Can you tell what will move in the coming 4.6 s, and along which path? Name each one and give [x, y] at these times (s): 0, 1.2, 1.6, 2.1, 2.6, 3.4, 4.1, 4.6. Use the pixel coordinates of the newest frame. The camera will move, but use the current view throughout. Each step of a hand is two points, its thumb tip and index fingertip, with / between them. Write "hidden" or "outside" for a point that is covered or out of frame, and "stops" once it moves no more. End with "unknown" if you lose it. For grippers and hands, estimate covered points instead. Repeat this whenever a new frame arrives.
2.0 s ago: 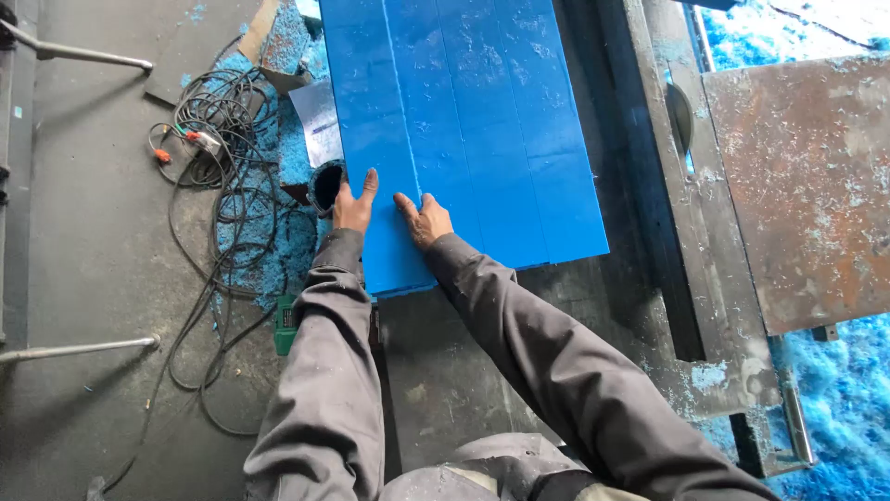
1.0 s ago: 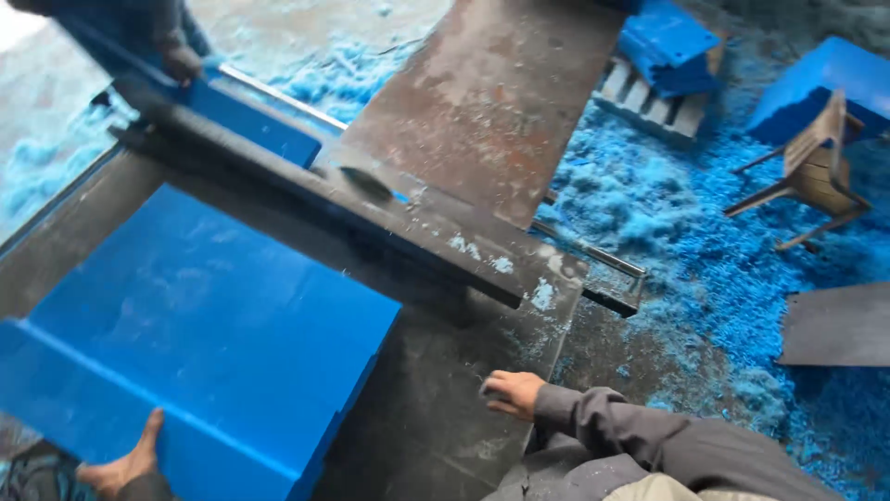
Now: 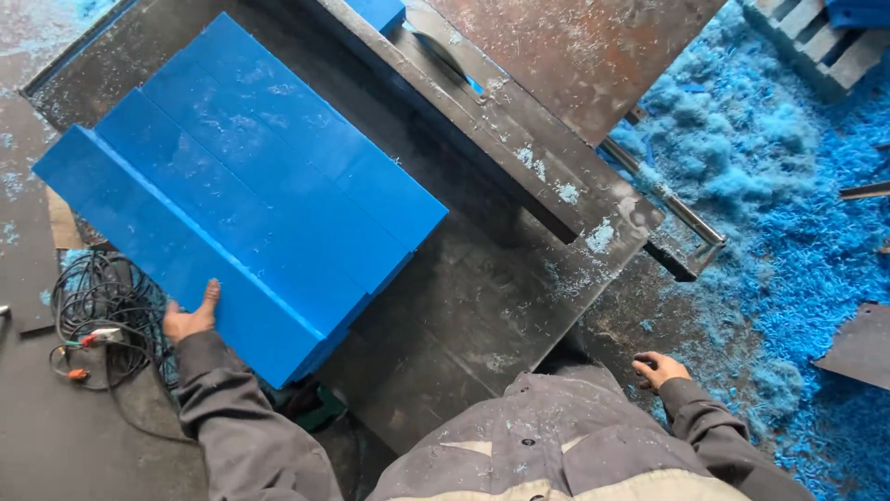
left hand: [216, 283]/[172, 304] [247, 268]/[160, 271] [245, 270]/[162, 272] [251, 269]/[200, 272] [342, 320]/[295, 318] [477, 388]/[451, 395] [492, 380]/[462, 391] [491, 382]/[461, 389]
right hand: [635, 364]/[635, 358] [642, 375]/[643, 369] [628, 355]/[629, 349] [632, 364]/[630, 358] [636, 305]/[636, 300] [571, 232]/[564, 212] stops

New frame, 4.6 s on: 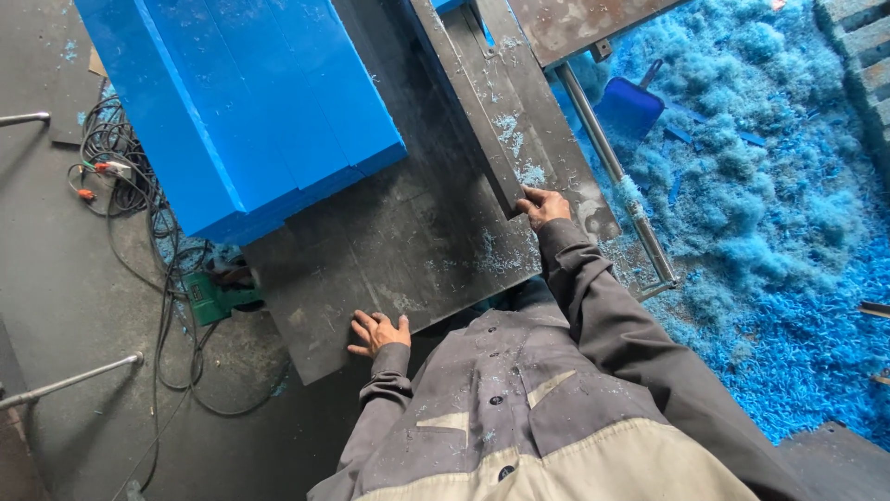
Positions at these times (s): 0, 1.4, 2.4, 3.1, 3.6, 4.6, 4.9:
long blue plastic plank: [446, 4] [446, 4] [446, 4] [446, 4] [484, 23] [497, 37] [506, 45]
left hand: [402, 318]/[376, 315] [404, 357]/[397, 362] [464, 212]/[448, 203] [501, 154]/[469, 111] stops
right hand: [518, 202]/[522, 188] [515, 206]/[518, 191] [515, 208]/[518, 194] [519, 206]/[519, 194] [484, 100]/[470, 77] [507, 139]/[492, 114] [515, 151]/[500, 127]

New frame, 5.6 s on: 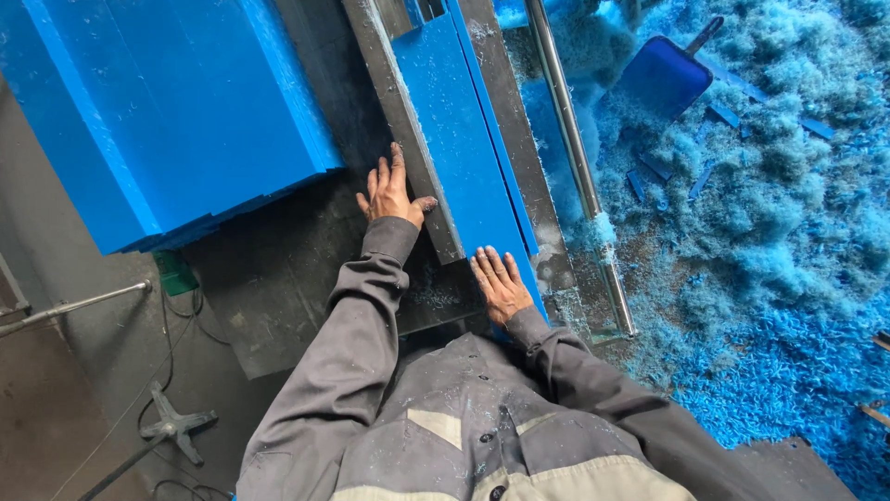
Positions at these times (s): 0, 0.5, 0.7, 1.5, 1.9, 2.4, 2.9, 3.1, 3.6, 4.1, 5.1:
long blue plastic plank: [466, 174] [480, 215] [485, 219] [543, 228] [321, 184] [131, 105] [119, 64] [111, 64] [108, 64] [91, 67] [72, 58]
left hand: [432, 201]/[395, 146] [464, 282]/[446, 276] [498, 299]/[473, 291] [563, 314]/[533, 288] [393, 297]/[386, 283] [224, 293]/[228, 291] [125, 191]/[121, 196] [113, 193]/[97, 188] [107, 189]/[80, 182] [113, 186]/[86, 180] [117, 191]/[82, 180]
right hand: [490, 283]/[469, 258] [537, 322]/[549, 313] [528, 306]/[547, 302] [586, 343]/[591, 344] [429, 258]/[447, 263] [200, 161]/[245, 174] [187, 137]/[233, 152] [184, 140]/[229, 156] [181, 144]/[225, 160] [165, 136]/[212, 148] [192, 174]/[152, 128]

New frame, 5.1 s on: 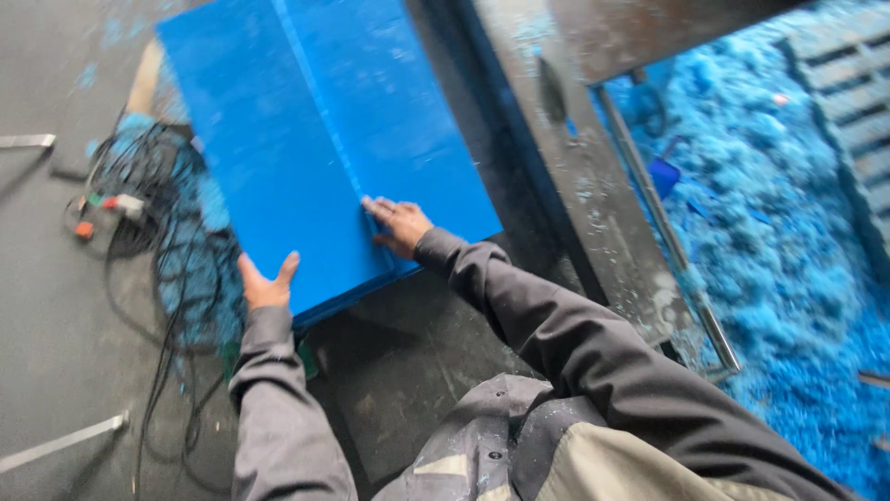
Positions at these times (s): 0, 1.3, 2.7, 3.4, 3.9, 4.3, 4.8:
long blue plastic plank: [306, 136] [341, 149] stops
left hand: [301, 255]/[245, 251] [472, 367]/[438, 373] [468, 351]/[443, 369] stops
right hand: [374, 238]/[359, 194] [682, 305]/[683, 300] [681, 284]/[672, 299] stops

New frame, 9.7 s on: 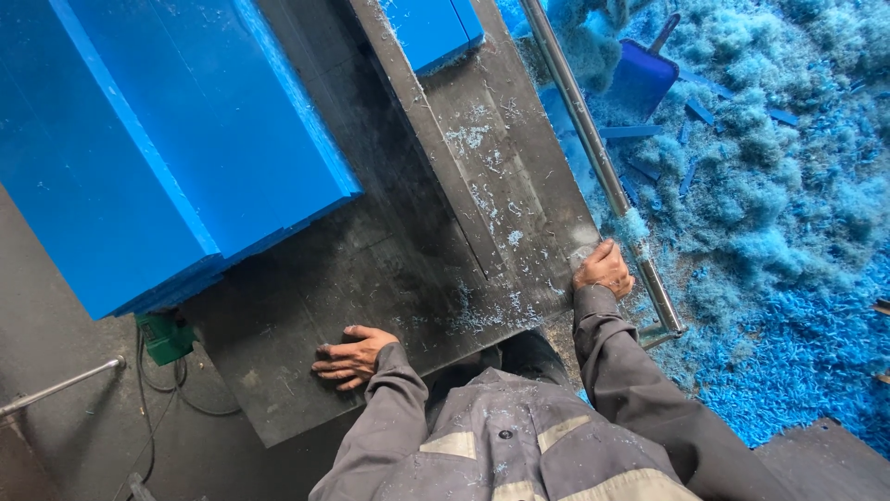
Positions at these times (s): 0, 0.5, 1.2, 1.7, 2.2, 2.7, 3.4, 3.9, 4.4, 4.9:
long blue plastic plank: [424, 28] [424, 28] [424, 28] [424, 28] [424, 28] [439, 19] [450, 45] [476, 69] [513, 135] [565, 254]
left hand: [346, 331]/[320, 348] [346, 331]/[320, 348] [345, 331]/[320, 348] [346, 330]/[321, 347] [346, 330]/[321, 347] [346, 329]/[320, 346] [348, 329]/[321, 346] [346, 330]/[321, 346] [346, 330]/[321, 346] [537, 329]/[515, 308]
right hand: [611, 242]/[602, 253] [610, 241]/[601, 254] [611, 242]/[602, 253] [612, 240]/[602, 253] [610, 240]/[603, 250] [467, 140]/[459, 123] [477, 174]/[467, 145] [490, 204]/[479, 178] [521, 271]/[510, 244] [577, 342]/[605, 321]

